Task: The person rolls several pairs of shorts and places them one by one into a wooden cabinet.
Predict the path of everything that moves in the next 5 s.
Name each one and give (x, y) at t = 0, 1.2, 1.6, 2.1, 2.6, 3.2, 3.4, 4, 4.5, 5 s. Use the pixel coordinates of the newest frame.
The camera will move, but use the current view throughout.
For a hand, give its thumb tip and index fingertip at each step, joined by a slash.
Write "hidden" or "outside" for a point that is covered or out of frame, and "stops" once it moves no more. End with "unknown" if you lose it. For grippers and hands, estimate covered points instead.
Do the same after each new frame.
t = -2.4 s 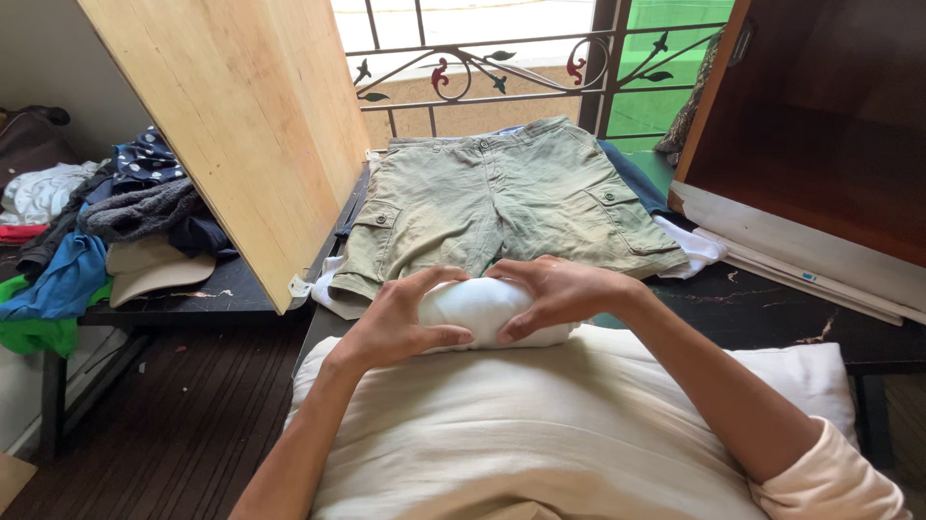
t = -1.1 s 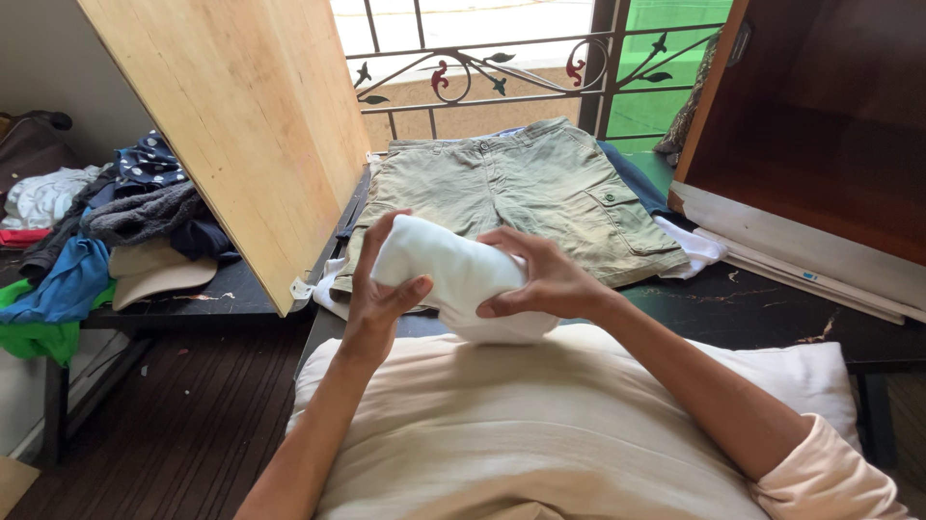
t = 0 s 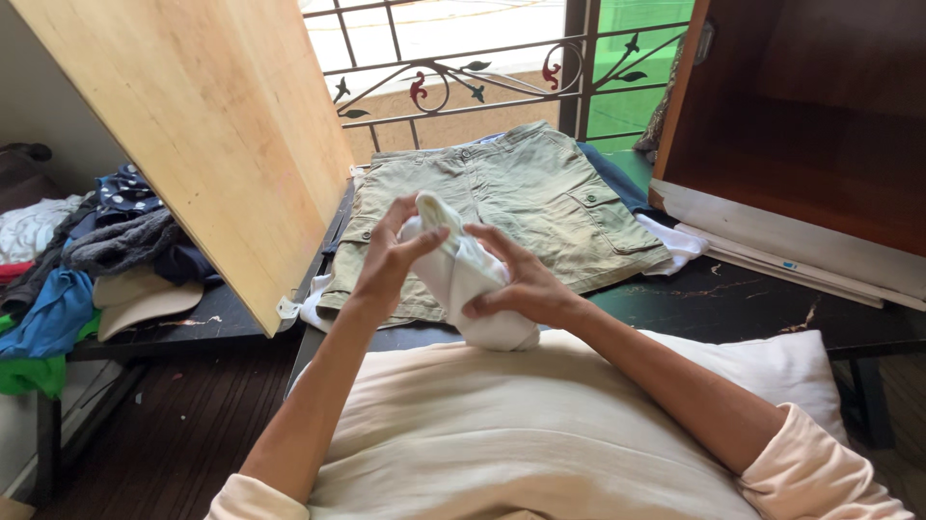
rolled white shorts: (467, 282) (452, 279) (446, 288) (450, 279) (447, 282) (447, 282) (449, 274) (452, 276) (457, 254) (551, 186)
left hand: (445, 230)/(433, 193) (405, 201)/(400, 187) (411, 208)/(393, 195) (415, 208)/(398, 183) (407, 209)/(389, 184) (408, 208)/(393, 194) (400, 211)/(385, 185) (416, 214)/(395, 192) (414, 199)/(391, 167) (512, 132)/(493, 89)
right hand: (469, 313)/(460, 228) (468, 280)/(439, 238) (437, 308)/(454, 234) (461, 284)/(441, 246) (447, 300)/(448, 239) (445, 297)/(445, 239) (459, 275)/(439, 239) (447, 287)/(452, 235) (454, 260)/(461, 212) (553, 187)/(568, 138)

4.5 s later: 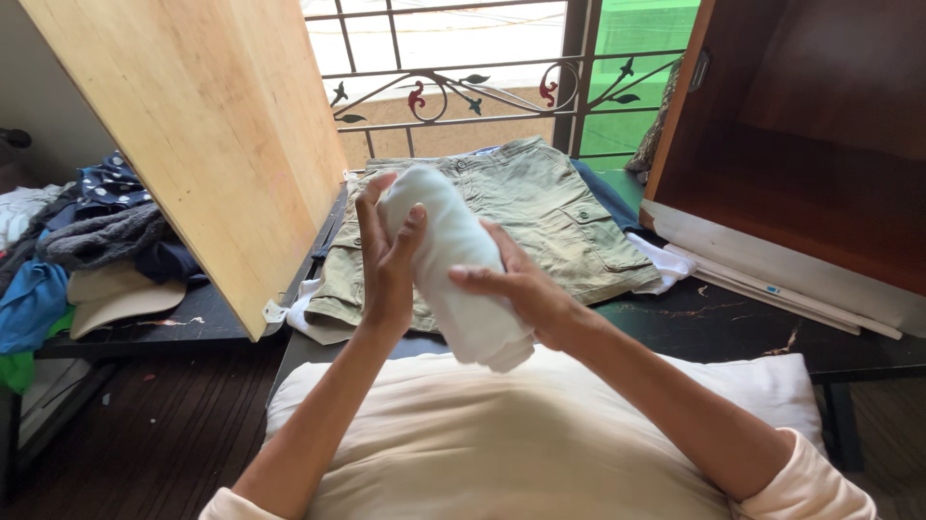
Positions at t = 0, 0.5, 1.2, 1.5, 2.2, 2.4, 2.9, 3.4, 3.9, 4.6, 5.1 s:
rolled white shorts: (457, 266) (547, 205) (754, 174) (771, 167) (735, 149) (734, 150) (728, 160) (730, 141) (732, 125) (727, 121) (732, 112)
left hand: (417, 209)/(394, 176) (518, 148)/(499, 104) (770, 103)/(749, 74) (793, 94)/(775, 69) (743, 126)/(737, 119) (729, 145)/(725, 127) (711, 182)/(725, 151) (715, 169)/(726, 140) (728, 166)/(740, 141) (709, 171)/(726, 132) (696, 153)/(716, 118)
right hand: (456, 273)/(462, 224) (558, 204)/(571, 156) (787, 154)/(805, 133) (798, 143)/(821, 130) (737, 136)/(776, 131) (725, 144)/(776, 140) (728, 175)/(748, 158) (736, 159)/(748, 137) (721, 169)/(732, 143) (719, 163)/(725, 128) (726, 159)/(729, 127)

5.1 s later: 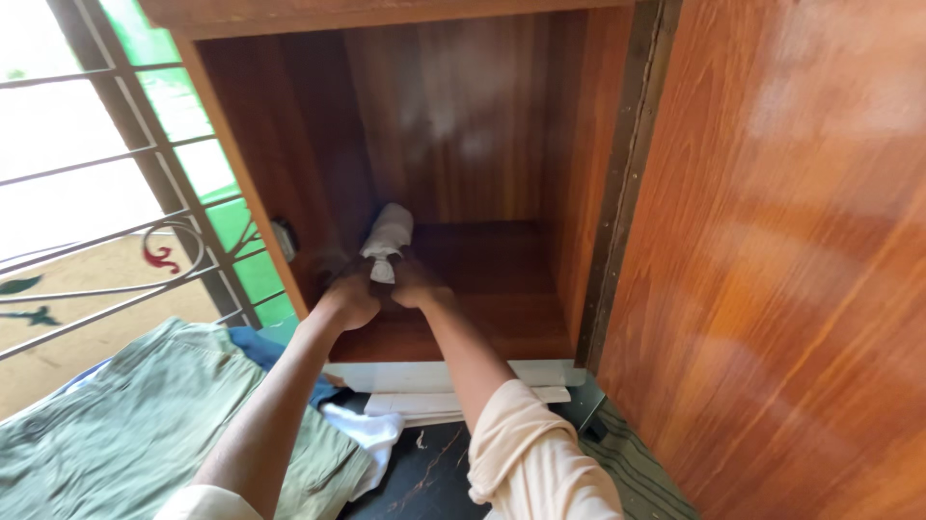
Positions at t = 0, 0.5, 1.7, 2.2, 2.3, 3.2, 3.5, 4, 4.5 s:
rolled white shorts: (388, 235) (406, 252) stops
olive cargo shorts: (130, 441) (130, 441) (130, 441) (130, 441) (130, 441) (130, 441) outside outside outside
left hand: (367, 296)/(370, 253) (307, 335)/(315, 287) outside outside outside outside outside outside outside
right hand: (401, 284)/(390, 252) (339, 307)/(328, 293) outside outside outside (241, 516)/(238, 485) (286, 517)/(302, 471) (266, 491)/(242, 474) outside

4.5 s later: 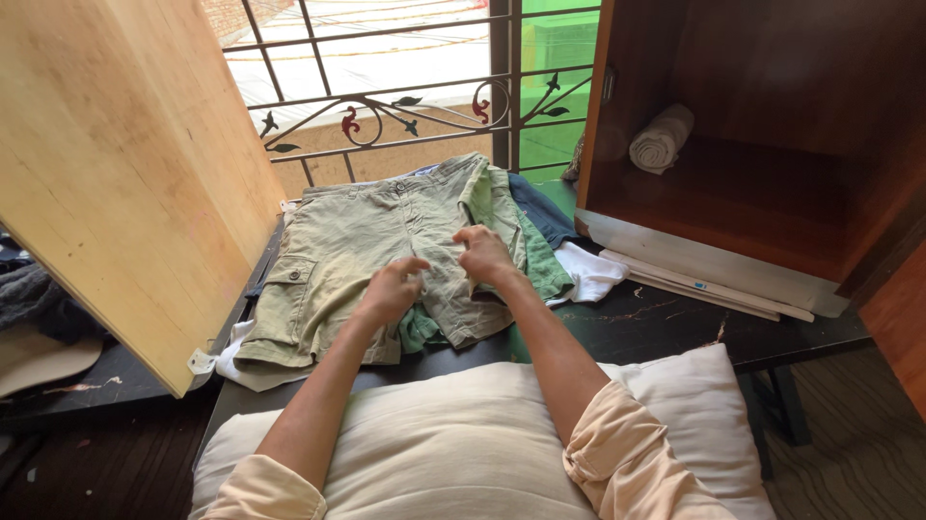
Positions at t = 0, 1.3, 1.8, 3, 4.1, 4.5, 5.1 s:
olive cargo shorts: (405, 250) (357, 251) (362, 236) (344, 268) (337, 266) (334, 267) (320, 267)
left hand: (420, 279)/(429, 266) (427, 191)/(426, 162) (347, 187)/(356, 144) (357, 252)/(343, 233) (367, 287)/(373, 274) (390, 281)/(396, 279) (383, 288)/(375, 257)
right hand: (466, 257)/(455, 239) (437, 284)/(417, 274) (355, 268)/(342, 257) (367, 274)/(345, 264) (424, 265)/(417, 250) (422, 269)/(411, 254) (368, 249)/(366, 228)

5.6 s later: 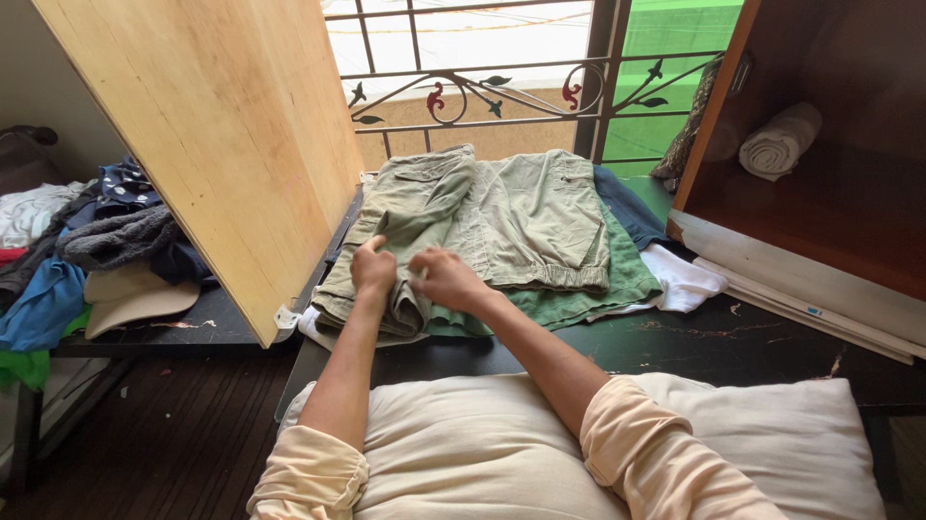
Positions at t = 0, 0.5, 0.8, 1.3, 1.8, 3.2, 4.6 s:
olive cargo shorts: (399, 238) (401, 237) (401, 235) (403, 233) (414, 222) (423, 228) (421, 219)
left hand: (382, 257)/(379, 236) (396, 266)/(390, 243) (388, 267)/(388, 242) (388, 262)/(397, 230) (430, 248)/(430, 224) (422, 275)/(443, 252) (435, 283)/(449, 243)
right hand: (412, 283)/(414, 274) (404, 338)/(417, 317) (411, 324)/(414, 309) (412, 287)/(409, 287) (443, 224)/(434, 218) (472, 258)/(471, 255) (478, 270)/(468, 263)

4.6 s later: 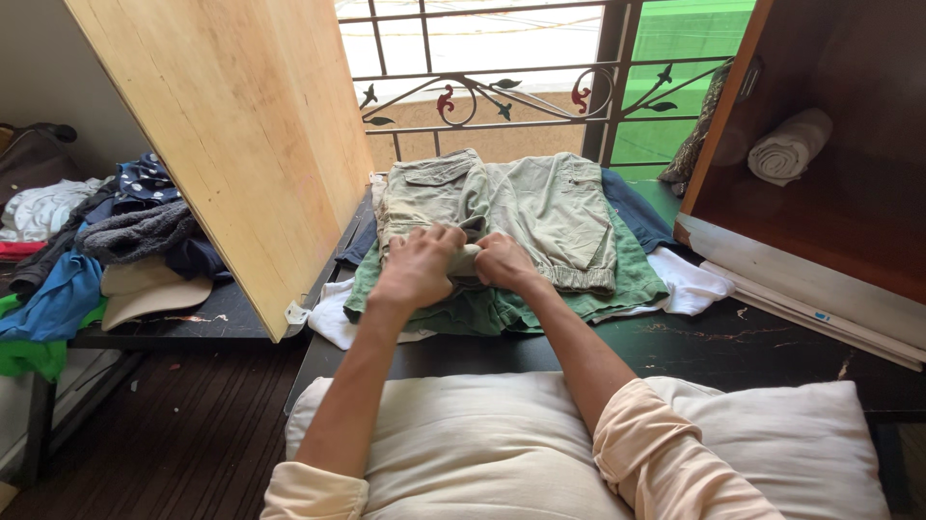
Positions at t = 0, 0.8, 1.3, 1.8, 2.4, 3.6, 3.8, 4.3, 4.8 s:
olive cargo shorts: (430, 221) (425, 227) (430, 224) (425, 228) (429, 227) (427, 235) stops
left hand: (443, 285)/(457, 246) (439, 278)/(445, 270) (453, 297)/(472, 238) (451, 289)/(448, 271) (448, 284)/(461, 243) (445, 295)/(453, 272) (441, 306)/(442, 285) (448, 323)/(446, 271) (442, 308)/(443, 278)
right hand: (485, 273)/(475, 265) (459, 273)/(457, 254) (473, 274)/(482, 270) (465, 282)/(460, 265) (474, 284)/(477, 279) (482, 305)/(478, 301) (473, 298)/(460, 285) (475, 307)/(473, 299) (470, 302)/(462, 279)

